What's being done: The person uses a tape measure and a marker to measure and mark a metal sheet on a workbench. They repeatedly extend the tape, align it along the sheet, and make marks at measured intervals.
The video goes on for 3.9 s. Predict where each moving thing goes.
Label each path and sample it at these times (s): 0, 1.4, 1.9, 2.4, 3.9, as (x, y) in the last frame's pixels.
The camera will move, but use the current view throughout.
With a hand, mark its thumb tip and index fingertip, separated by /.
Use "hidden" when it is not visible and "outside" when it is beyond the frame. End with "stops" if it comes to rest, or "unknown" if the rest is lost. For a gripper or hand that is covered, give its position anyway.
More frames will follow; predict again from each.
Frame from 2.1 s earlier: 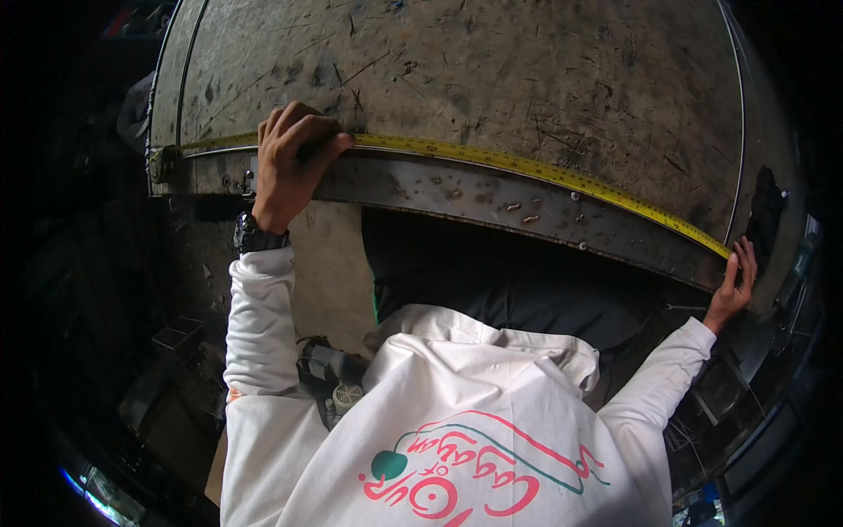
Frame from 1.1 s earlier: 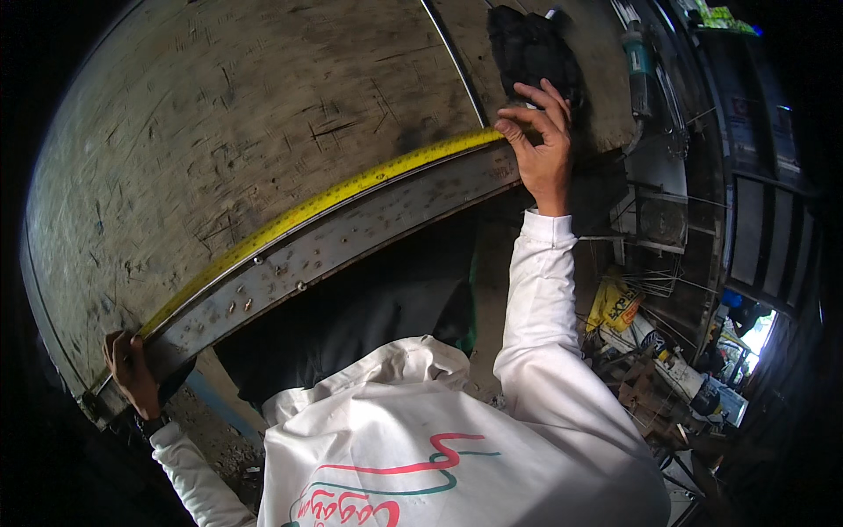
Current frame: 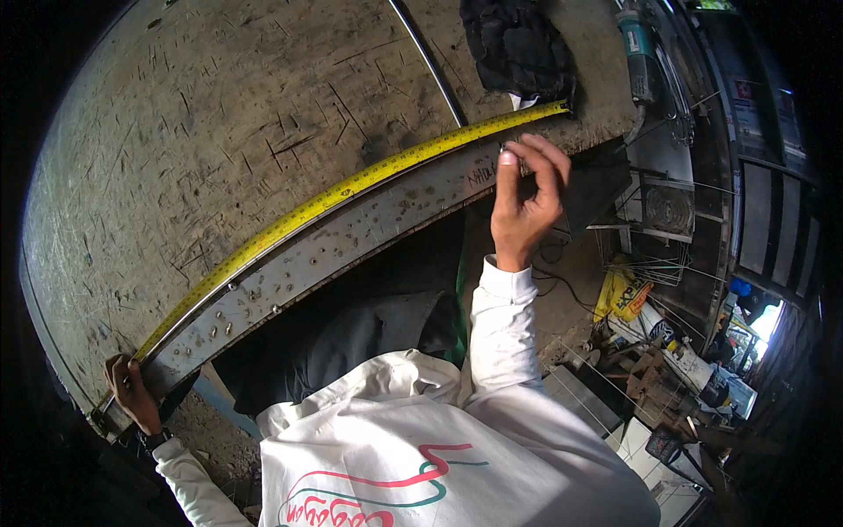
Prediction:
right hand: (505, 156)/(511, 148) (479, 156)/(476, 141) (478, 157)/(475, 142) stops

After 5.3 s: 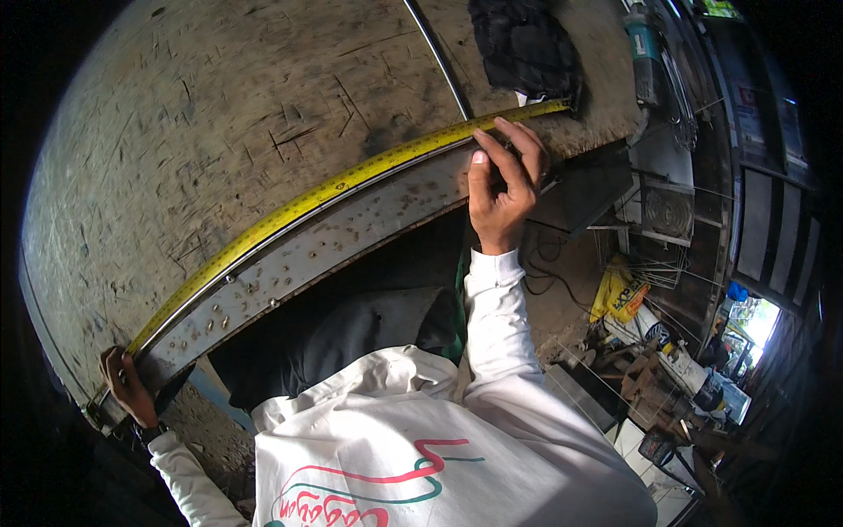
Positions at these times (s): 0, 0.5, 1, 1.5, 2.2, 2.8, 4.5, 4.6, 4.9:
yellow tape measure: (258, 233) (258, 236) (256, 236) (250, 242) (231, 252) (233, 251) (260, 245) (260, 245) (249, 248)
left hand: (124, 354)/(121, 351) (124, 355)/(121, 352) (125, 354)/(121, 351) (126, 355)/(123, 353) (137, 338)/(131, 336) (137, 341)/(131, 340) (129, 354)/(125, 352) stops
right hand: (480, 155)/(478, 134) (481, 164)/(487, 133) (477, 170)/(483, 137) (477, 170)/(483, 135) (531, 207)/(539, 204) (495, 207)/(495, 202) outside (610, 2)/(598, 1) (594, 17)/(602, 21)

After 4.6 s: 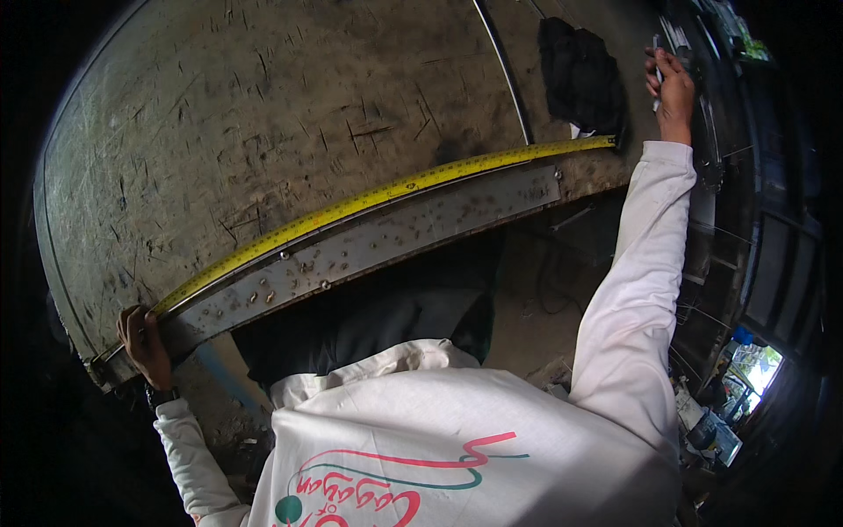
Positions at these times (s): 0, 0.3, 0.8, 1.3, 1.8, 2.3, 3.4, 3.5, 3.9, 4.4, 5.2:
yellow tape measure: (300, 228) (292, 229) (283, 228) (270, 233) (268, 234) hidden (304, 216) (298, 217) (290, 217) stops
white marker pen: (657, 72) (652, 69) (672, 114) (660, 159) (535, 215) (524, 218) (587, 184) (583, 184) (578, 177) stops
left hand: (150, 312)/(146, 310) (152, 311)/(147, 308) (160, 300)/(153, 297) stops
right hand: (657, 50)/(646, 47) (640, 60)/(646, 64) (664, 99)/(660, 84) (654, 159)/(638, 117) (543, 191)/(513, 162) (507, 196)/(509, 163) (558, 178)/(556, 168) (553, 178)/(550, 171) (547, 172)/(542, 163) stops

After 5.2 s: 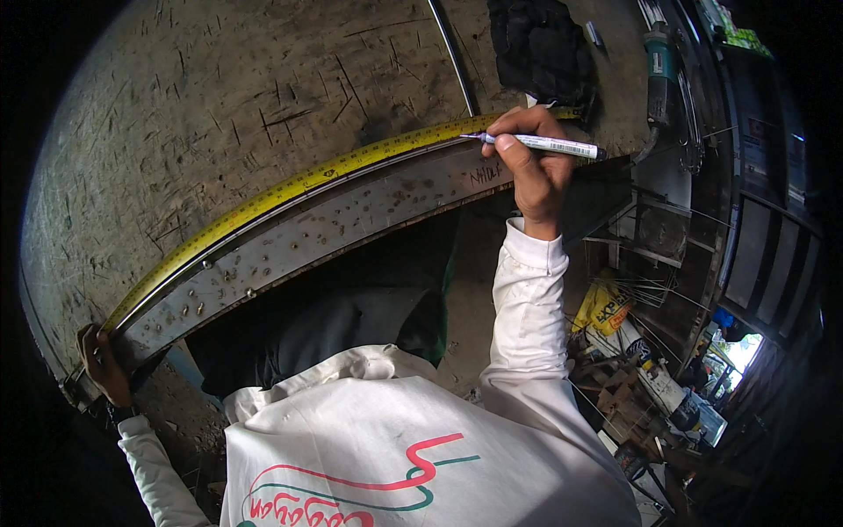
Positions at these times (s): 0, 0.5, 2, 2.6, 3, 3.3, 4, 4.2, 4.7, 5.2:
white marker pen: (537, 144) (532, 146) (536, 144) (504, 153) (502, 155) (503, 154) (575, 153) (600, 159) (595, 160) (561, 155)
right hand: (504, 139)/(498, 131) (495, 141)/(487, 138) (498, 140)/(491, 135) (462, 155)/(456, 144) (457, 157)/(452, 148) (461, 155)/(456, 148) (558, 146)/(551, 118) (587, 149)/(581, 123) (582, 151)/(579, 125) (550, 149)/(540, 119)

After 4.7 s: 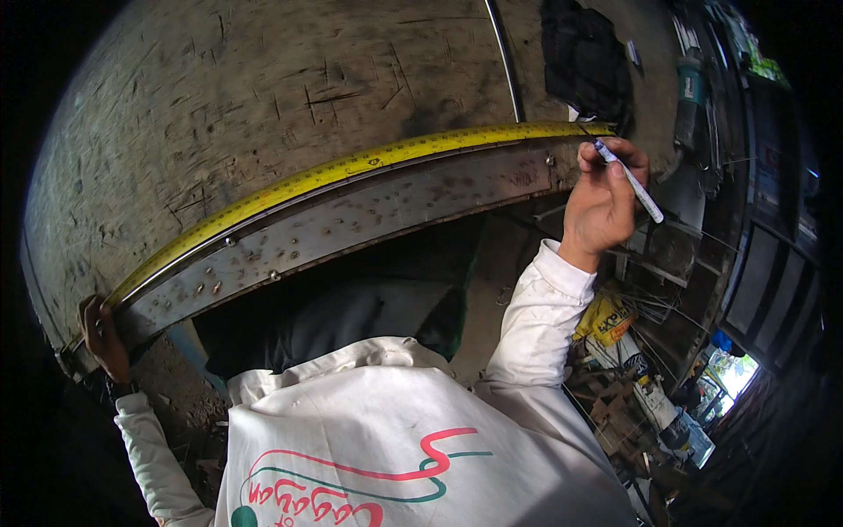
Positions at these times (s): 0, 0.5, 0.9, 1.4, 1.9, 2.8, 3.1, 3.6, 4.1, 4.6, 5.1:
white marker pen: (628, 179) (597, 170) (606, 167) (607, 168) (588, 163) (560, 170) (559, 169) (532, 170) (510, 174) (574, 168) (610, 171)
right hand: (618, 169)/(617, 142) (589, 162)/(581, 132) (600, 159)/(591, 130) (599, 156)/(590, 131) (573, 151)/(572, 128) (532, 164)/(529, 152) (531, 163)/(526, 153) (496, 167)/(491, 155) (474, 170)/(469, 157) (558, 161)/(550, 137) (598, 166)/(597, 133)

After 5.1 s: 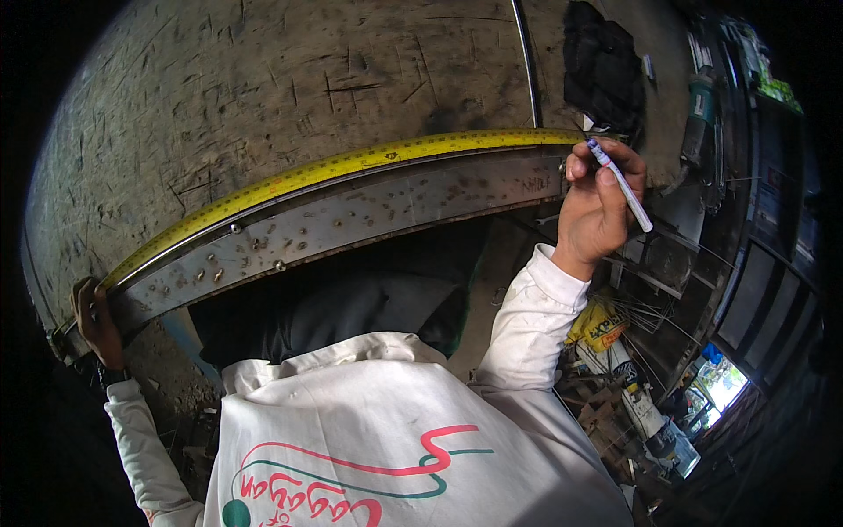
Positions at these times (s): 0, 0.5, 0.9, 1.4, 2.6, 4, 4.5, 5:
white marker pen: (619, 182) (509, 189) (534, 180) (493, 186) (495, 185) (457, 197) (465, 198) (452, 197)
right hand: (608, 176)/(609, 144) (472, 185)/(468, 164) (497, 174)/(492, 159) (450, 185)/(448, 171) (458, 183)/(454, 172) (407, 198)/(406, 184) (429, 196)/(426, 179) (411, 194)/(408, 182)

